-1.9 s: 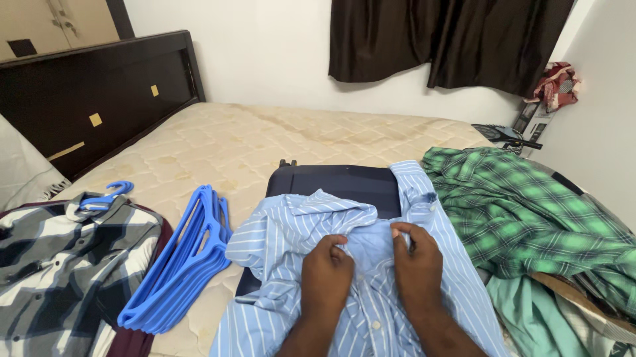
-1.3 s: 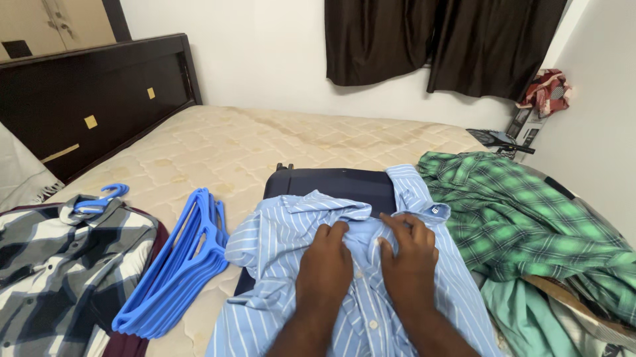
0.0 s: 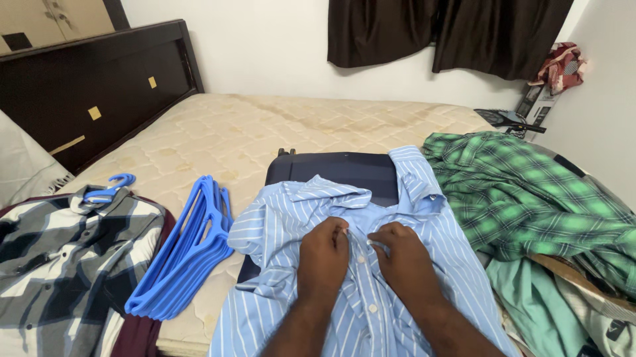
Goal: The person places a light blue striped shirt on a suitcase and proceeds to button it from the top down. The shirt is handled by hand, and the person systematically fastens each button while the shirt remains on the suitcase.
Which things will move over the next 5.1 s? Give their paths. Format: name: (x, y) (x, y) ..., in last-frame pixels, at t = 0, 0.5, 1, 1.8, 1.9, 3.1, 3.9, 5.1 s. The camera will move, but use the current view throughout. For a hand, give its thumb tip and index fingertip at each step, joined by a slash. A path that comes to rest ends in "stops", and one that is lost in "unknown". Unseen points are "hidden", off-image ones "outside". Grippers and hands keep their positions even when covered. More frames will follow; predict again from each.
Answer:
left hand: (345, 229)/(345, 227) (370, 227)/(362, 223) (359, 230)/(353, 226) (372, 231)/(369, 224) (372, 231)/(368, 224) (367, 238)/(365, 229) (365, 233)/(365, 231) (369, 233)/(370, 233)
right hand: (375, 248)/(371, 237) (377, 233)/(379, 229) (377, 234)/(377, 224) (380, 232)/(382, 228) (380, 233)/(381, 228) (377, 235)/(378, 233) stops

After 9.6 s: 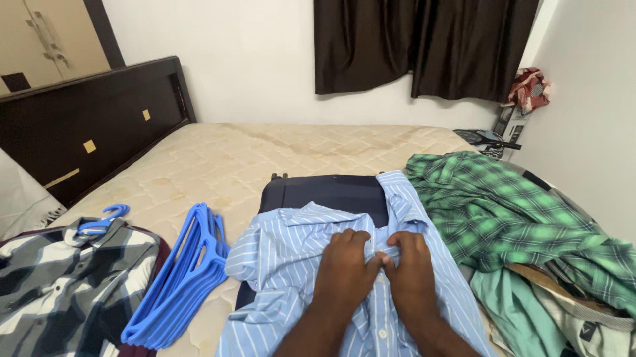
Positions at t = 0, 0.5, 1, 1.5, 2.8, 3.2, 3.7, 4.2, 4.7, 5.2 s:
left hand: (378, 256)/(365, 240) (353, 241)/(353, 242) (352, 238)/(349, 239) (355, 238)/(351, 238) (358, 247)/(358, 242) (359, 248)/(360, 243) (362, 246)/(362, 246) (364, 248)/(362, 250) (353, 241)/(355, 245) (362, 250)/(361, 245)
right hand: (382, 258)/(391, 244) (380, 258)/(383, 251) (376, 251)/(380, 247) (364, 242)/(363, 241) (365, 248)/(366, 246) (366, 249)/(366, 233) (366, 246)/(371, 246) (371, 247)/(376, 247) (365, 249)/(365, 244) (371, 248)/(372, 243)

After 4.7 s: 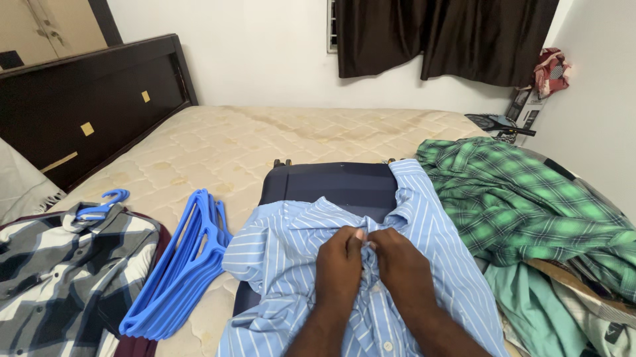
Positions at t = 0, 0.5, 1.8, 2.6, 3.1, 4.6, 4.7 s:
left hand: (362, 235)/(364, 239) (371, 244)/(370, 239) (349, 238)/(350, 223) (370, 244)/(366, 250) (372, 244)/(342, 242) (348, 234)/(331, 221) (355, 234)/(331, 221)
right hand: (375, 243)/(374, 239) (381, 242)/(382, 237) (405, 228)/(407, 221) (389, 237)/(397, 225) (387, 238)/(389, 237) (374, 242)/(374, 235) (375, 243)/(373, 234)

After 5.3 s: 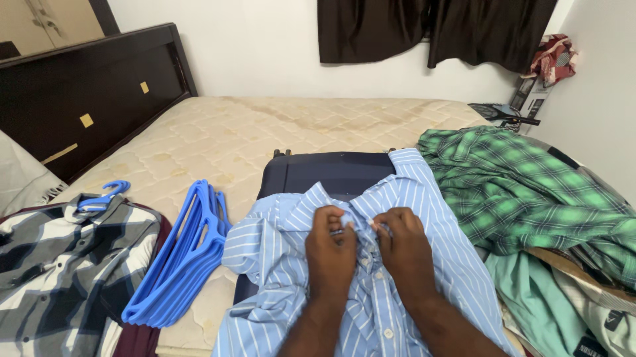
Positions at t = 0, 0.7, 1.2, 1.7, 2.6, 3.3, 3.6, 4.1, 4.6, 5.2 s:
light blue striped shirt: (370, 275) (369, 277) (369, 276) (368, 277) (368, 275) (368, 274) (368, 275) (369, 274) (367, 274) (365, 260)
left hand: (351, 225)/(343, 215) (358, 235)/(359, 218) (355, 230)/(354, 223) (355, 230)/(353, 223) (364, 232)/(365, 233) (359, 230)/(365, 228) (366, 232)/(366, 231) (367, 233)/(362, 234) (366, 230)/(354, 228) (381, 233)/(349, 199)
right hand: (376, 228)/(377, 223) (368, 231)/(371, 228) (368, 232)/(370, 230) (365, 235)/(368, 234) (370, 236)/(370, 223) (372, 233)/(372, 230) (374, 230)/(373, 229) (371, 235)/(367, 230) (370, 237)/(371, 228) (421, 203)/(426, 196)

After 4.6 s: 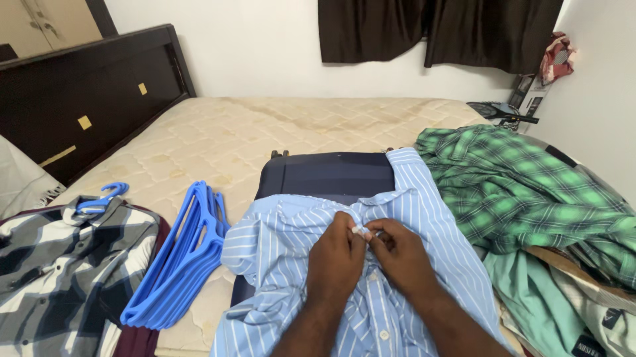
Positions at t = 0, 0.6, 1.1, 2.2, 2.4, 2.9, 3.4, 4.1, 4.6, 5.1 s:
light blue striped shirt: (364, 275) (363, 260) (357, 232) (350, 214) (353, 219) (348, 228) (347, 230) (350, 233) stops
left hand: (362, 231)/(350, 229) (378, 233)/(346, 200) (356, 188)/(352, 176) (346, 190)/(350, 190) (351, 210)/(347, 204) (338, 202)/(347, 206) (350, 218)/(352, 221) (351, 227)/(355, 225) (357, 229)/(357, 230) (351, 223)/(356, 228)
right hand: (367, 238)/(368, 229) (418, 203)/(422, 196) (447, 182)/(451, 186) (370, 235)/(371, 229) (368, 216)/(375, 199) (347, 211)/(354, 200) (357, 218)/(364, 214) (363, 221)/(366, 220) stops

